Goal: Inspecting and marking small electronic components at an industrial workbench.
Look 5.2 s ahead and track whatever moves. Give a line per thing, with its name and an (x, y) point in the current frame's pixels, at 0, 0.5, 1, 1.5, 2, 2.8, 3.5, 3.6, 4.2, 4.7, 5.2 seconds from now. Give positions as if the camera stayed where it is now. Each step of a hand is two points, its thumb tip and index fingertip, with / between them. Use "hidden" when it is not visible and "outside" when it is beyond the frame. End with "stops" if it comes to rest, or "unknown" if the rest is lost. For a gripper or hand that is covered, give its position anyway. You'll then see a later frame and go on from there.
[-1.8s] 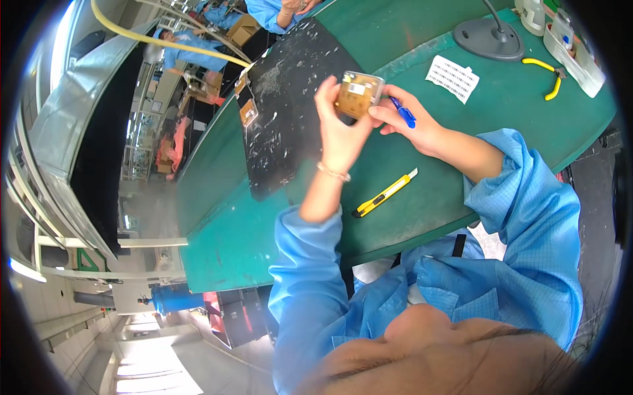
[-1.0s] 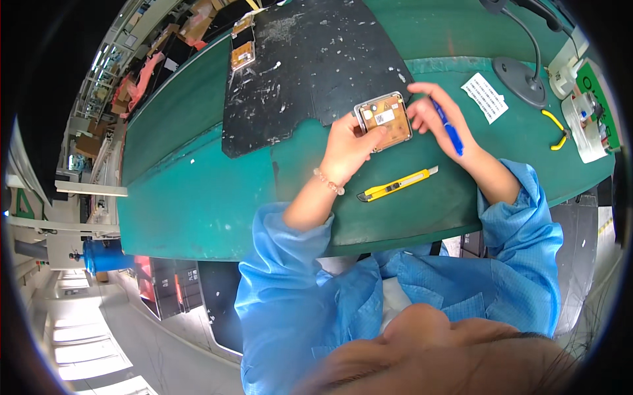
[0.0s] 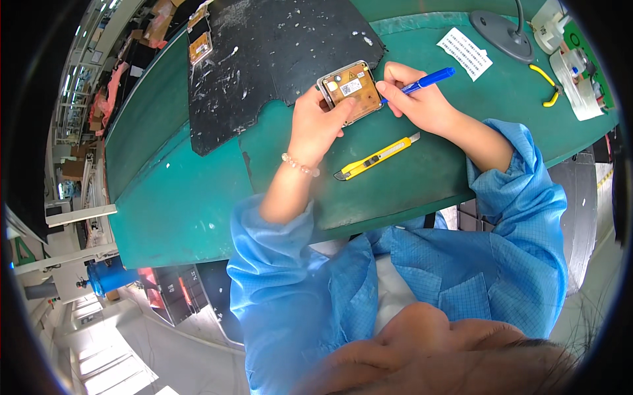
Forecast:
square control module with black face and orange circuit board: (350, 93) (351, 93) (350, 93) (368, 99) (371, 99) (391, 113) (387, 108) (384, 107) (372, 95) (375, 90) (394, 76)
blue marker pen: (419, 84) (420, 84) (417, 84) (434, 79) (446, 77) (440, 92) (475, 79) (459, 88) (416, 105) (418, 103) (432, 109)
left hand: (352, 101)/(348, 89) (353, 102)/(348, 90) (351, 102)/(346, 92) (370, 110)/(364, 95) (374, 112)/(368, 95) (395, 121)/(387, 106) (385, 118)/(383, 100) (381, 116)/(380, 98) (352, 91)/(364, 81) (343, 87)/(364, 76) (381, 99)/(368, 59)
right hand: (378, 86)/(397, 94) (379, 84)/(399, 94) (378, 85)/(397, 94) (389, 71)/(404, 85) (397, 64)/(412, 78) (384, 84)/(405, 91) (433, 36)/(419, 33) (415, 51)/(408, 32) (396, 123)/(367, 46) (392, 120)/(376, 39) (393, 123)/(398, 22)

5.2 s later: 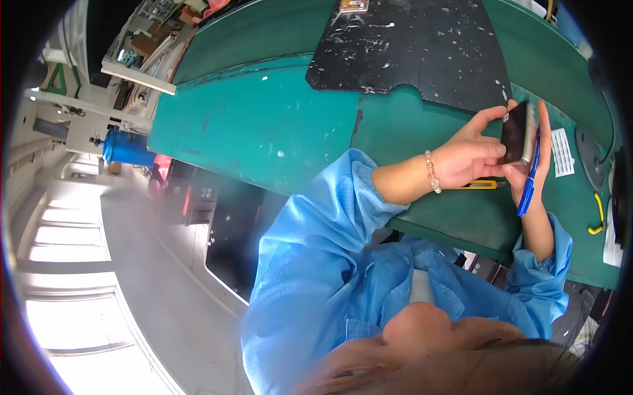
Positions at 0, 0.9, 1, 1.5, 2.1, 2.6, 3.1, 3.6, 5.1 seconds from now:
square control module with black face and orange circuit board: (518, 135) (501, 130) (502, 128) (492, 132) (485, 135) (489, 135) (492, 142) (480, 150) (573, 88)
blue marker pen: (531, 175) (530, 173) (531, 172) (524, 170) (513, 171) (520, 174) (512, 174) (499, 174) (521, 195)
left hand: (502, 144)/(502, 109) (488, 135)/(480, 99) (489, 135)/(481, 98) (493, 156)/(490, 108) (493, 146)/(492, 122) (482, 129)/(480, 107) (487, 141)/(495, 125) (487, 137)/(490, 135) (578, 71)/(576, 71)
right hand: (507, 166)/(539, 100) (497, 166)/(527, 104) (497, 165)/(528, 104) (491, 169)/(518, 109) (481, 168)/(507, 115) (487, 172)/(514, 113) (482, 170)/(515, 104) (477, 174)/(496, 117) (511, 166)/(523, 146)

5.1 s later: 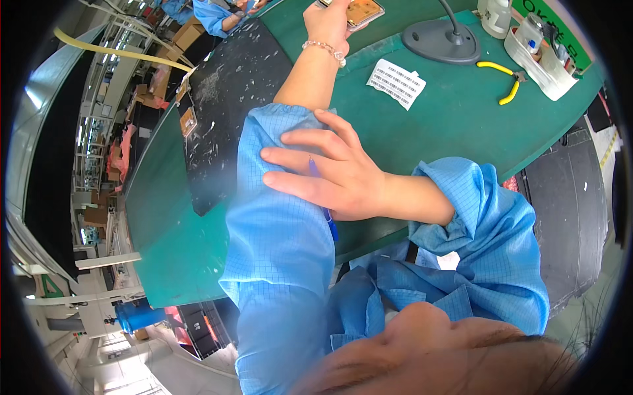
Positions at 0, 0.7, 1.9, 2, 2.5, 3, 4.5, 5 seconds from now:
square control module with black face and orange circuit board: (358, 11) (357, 9) (352, 25) (340, 10) (354, 25) (308, 104) (238, 201) (246, 303)
blue marker pen: (324, 202) (323, 202) (294, 170) (297, 168) (294, 169) (310, 196) (330, 179) (338, 225)
left hand: outside outside (347, 9)/(345, 8) (341, 1)/outside (349, 11)/(348, 10) (316, 105)/(314, 95) (232, 213)/(228, 191) (245, 306)/(243, 303)
right hand: (300, 188)/(273, 180) (300, 187)/(273, 179) (296, 192)/(268, 181) (296, 192)/(269, 183) (295, 194)/(265, 183) (300, 186)/(269, 171) (322, 194)/(281, 151) (329, 222)/(301, 204)

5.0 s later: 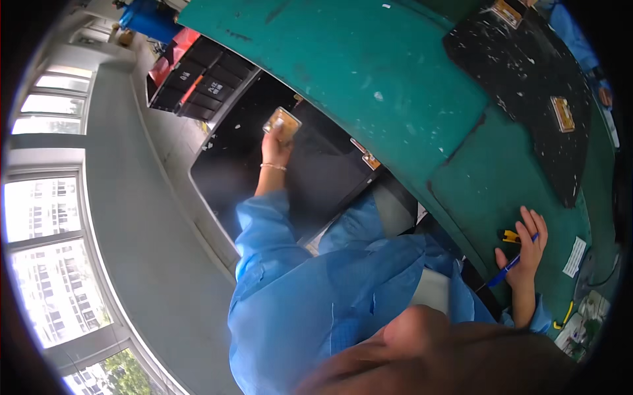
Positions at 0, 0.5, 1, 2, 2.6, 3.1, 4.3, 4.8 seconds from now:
square control module with black face and orange circuit board: (283, 124) (351, 133) hidden hidden hidden hidden hidden hidden
square control module with black face and orange circuit board: (563, 114) (563, 114) (563, 114) (563, 114) (579, 166) (568, 213) (554, 216) (562, 216)
blue marker pen: (511, 264) (515, 272) (514, 262) (521, 235) (559, 242) (562, 250) (552, 259) (560, 259)
yellow utility knife: (514, 237) (520, 248) (517, 241) (542, 223) (543, 231) stops
left hand: (280, 125)/(280, 120) (349, 134)/(346, 135) (348, 144)/(346, 144) (544, 117)/(557, 96) (564, 179)/(583, 148) (565, 204)/(573, 172) (560, 208)/(559, 201) (566, 203)/(566, 204)
right hand: (503, 245)/(522, 220) (512, 250)/(528, 227) (504, 247)/(524, 225) (524, 221)/(528, 212) (563, 220)/(578, 208) (563, 231)/(568, 207) (550, 236)/(561, 211) (558, 235)/(568, 212)

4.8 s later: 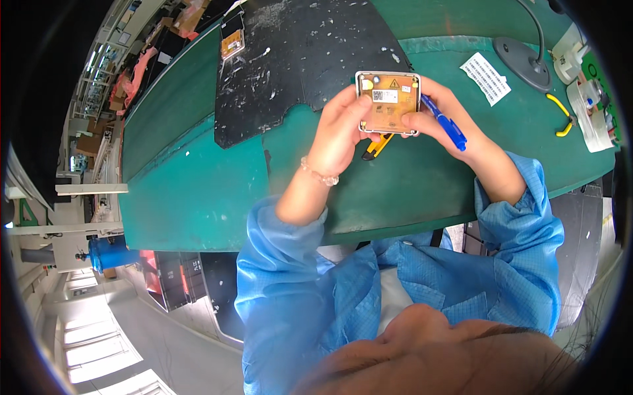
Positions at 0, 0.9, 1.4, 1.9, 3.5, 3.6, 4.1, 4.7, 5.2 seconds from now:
square control module with black face and orange circuit board: (388, 103) (392, 107) (373, 113) (377, 107) (377, 108) (380, 114) (395, 127) (412, 142) (412, 143)
blue marker pen: (443, 121) (460, 96) (457, 83) (439, 92) (444, 94) (451, 96) (449, 100) (464, 113) (459, 113)
left hand: (366, 97)/(379, 90) (393, 119)/(397, 102) (379, 124)/(375, 115) (382, 115)/(377, 105) (383, 116)/(378, 107) (385, 121)/(381, 111) unknown
right hand: (404, 119)/(390, 89) (423, 91)/(405, 70) (425, 62)/(408, 68) (403, 89)/(418, 106) (407, 87)/(422, 107) (413, 83)/(426, 104) (408, 88)/(424, 105) (416, 98)/(431, 111) (411, 100)/(426, 115)

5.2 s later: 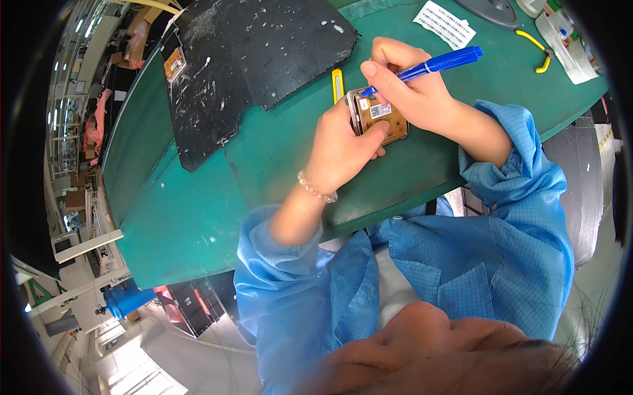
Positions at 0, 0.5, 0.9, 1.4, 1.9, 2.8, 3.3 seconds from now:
square control module with black face and orange circuit board: (378, 116) (374, 107) (337, 81) (333, 81) (346, 70) (345, 67) (342, 74)
blue marker pen: (421, 70) (449, 48) (394, 94) (390, 92) (393, 84) (403, 89) (399, 98)
left hand: (385, 126)/(377, 108) (378, 119)/(371, 100) (346, 92)/(340, 80) (306, 79)/(327, 76) (299, 85)/(333, 76) (331, 91)/(310, 64) (349, 98)/(323, 65)
right hand: (361, 71)/(383, 82) (393, 17)/(381, 2) (360, 111)/(335, 25) (366, 104)/(332, 30) (365, 95)/(344, 12) (358, 114)/(351, 20) (353, 115)/(346, 29)

